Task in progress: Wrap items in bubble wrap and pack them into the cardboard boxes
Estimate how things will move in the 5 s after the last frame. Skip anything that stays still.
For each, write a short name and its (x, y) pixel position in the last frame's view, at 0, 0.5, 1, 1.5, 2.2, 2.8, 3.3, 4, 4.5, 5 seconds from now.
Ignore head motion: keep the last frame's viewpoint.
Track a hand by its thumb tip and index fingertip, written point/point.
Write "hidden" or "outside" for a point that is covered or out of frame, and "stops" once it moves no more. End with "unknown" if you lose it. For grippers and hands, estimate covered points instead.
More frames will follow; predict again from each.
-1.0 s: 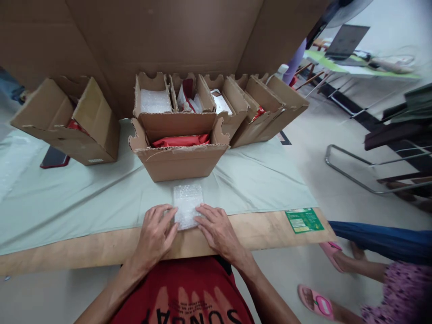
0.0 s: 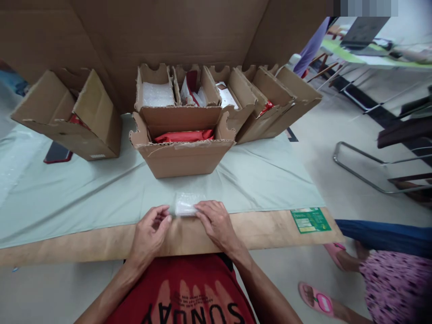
bubble wrap sheet: (188, 205) (182, 225) (192, 231) (243, 142) (158, 151) (161, 148) stops
cardboard box with red snack packets: (183, 149) (183, 149) (183, 149) (183, 149) (186, 150) (183, 140) (186, 149) (155, 179) (105, 181) (108, 168)
left hand: (170, 215)/(169, 207) (182, 231)/(182, 213) (189, 237)/(191, 205) (143, 155)/(141, 131) (156, 163)/(157, 159) (150, 166)/(124, 136) (169, 160)/(159, 147) (136, 211)/(134, 208) (129, 236)/(99, 218) (140, 228)/(117, 207)
right hand: (198, 212)/(191, 208) (197, 224)/(195, 214) (190, 241)/(186, 223) (265, 137)/(265, 125) (160, 143)/(163, 150) (198, 110)/(188, 108) (215, 161)/(219, 142) (188, 188)/(188, 168) (139, 161)/(139, 131) (146, 156)/(145, 146)

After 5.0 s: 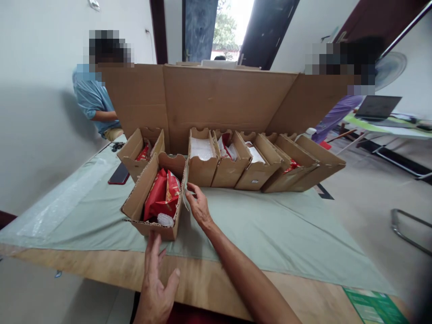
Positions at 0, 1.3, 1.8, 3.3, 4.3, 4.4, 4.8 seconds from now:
cardboard box with red snack packets: (158, 198) (174, 160) stops
cardboard box with red and white snack packets: (142, 151) (142, 151) (145, 184) (231, 193) stops
bubble wrap sheet: hidden hidden hidden (65, 200) (162, 243) (184, 248) (218, 258)
left hand: (171, 262)/(156, 234) (144, 171)/(139, 153) (154, 195)/(154, 202) (177, 191)/(175, 184) (179, 235)/(169, 243) (199, 240)/(188, 248) (207, 250)/(203, 274)
right hand: (186, 192)/(184, 184) (190, 205)/(186, 195) (193, 198)/(190, 192) (255, 205)/(250, 206) (264, 223)/(263, 217) (249, 245)/(244, 236) (230, 248)/(227, 256)

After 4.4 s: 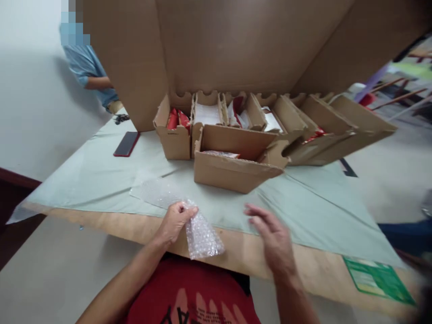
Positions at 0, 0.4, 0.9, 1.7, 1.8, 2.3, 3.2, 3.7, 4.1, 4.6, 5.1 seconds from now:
bubble wrap sheet: (181, 213) (216, 224) (218, 212) (225, 229) (221, 228) (223, 230) (246, 242) (241, 238) (212, 230) (183, 220) (171, 196)
left hand: (200, 208)/(190, 214) (207, 217)/(203, 236) (198, 237)/(207, 233) (208, 227)/(214, 213) (208, 229)/(212, 211) (182, 250)/(188, 224) (183, 217)/(178, 219) (181, 216)/(175, 217) (162, 179)/(162, 174) (176, 223)/(183, 219) (169, 215)/(164, 199)
right hand: (252, 215)/(247, 206) (231, 217)/(229, 223) (275, 219)/(274, 208) (237, 220)/(234, 204) (222, 224)/(220, 207) (272, 275)/(269, 249) (300, 255)/(299, 246) (282, 247)/(283, 245) (243, 264)/(235, 234) (194, 264)/(188, 255) (185, 204)/(195, 184)

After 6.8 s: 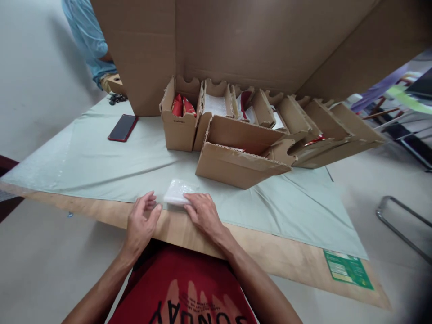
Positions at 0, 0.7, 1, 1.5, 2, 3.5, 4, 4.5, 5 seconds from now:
cardboard box with red and white snack packets: (241, 156) (241, 156) (241, 156) (248, 156) (245, 155) (240, 195) (221, 187) (185, 181) (164, 163)
bubble wrap sheet: (179, 193) (208, 227) (283, 200) (253, 156) hidden (161, 161) stops
left hand: (161, 203)/(156, 192) (209, 231)/(216, 205) (222, 161)/(238, 135) (222, 160)/(233, 161) (222, 159)/(235, 157) (222, 209)/(216, 191) (194, 206)/(183, 184) (162, 192)/(156, 178) unknown
right hand: (186, 206)/(180, 198) (220, 226)/(213, 204) (319, 186)/(319, 168) (263, 145)/(260, 147) (254, 155)/(252, 158) (274, 227)/(272, 207) (264, 222)/(268, 199) (214, 237)/(221, 204) (175, 215)/(167, 198)

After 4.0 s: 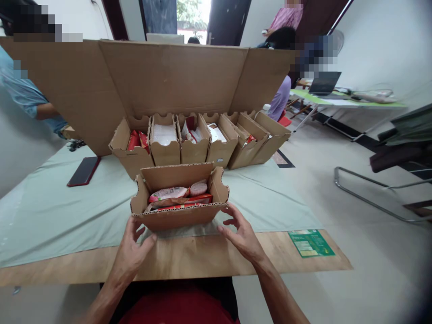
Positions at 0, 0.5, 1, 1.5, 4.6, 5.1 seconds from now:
cardboard box with red and white snack packets: (180, 202) (143, 206) (118, 191) (91, 174) (167, 146) (167, 146)
left hand: (155, 228)/(144, 210) (119, 225)/(115, 212) unknown
right hand: (219, 223)/(221, 201) (181, 255)/(183, 219) (143, 246)/(133, 230) (155, 238)/(141, 215) (269, 145)/(264, 144) (266, 138)/(263, 141)

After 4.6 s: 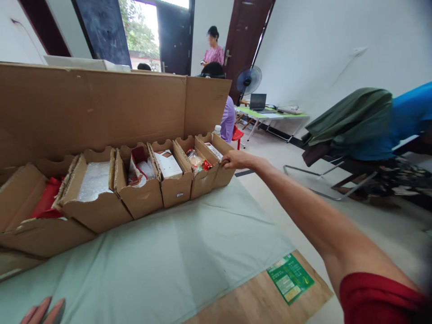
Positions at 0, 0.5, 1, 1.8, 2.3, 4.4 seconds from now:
right hand: (223, 168)/(219, 167) (219, 161)/(217, 163) (206, 168)/(213, 164) (204, 175)/(200, 170) (214, 162)/(207, 158) (213, 162)/(216, 157)

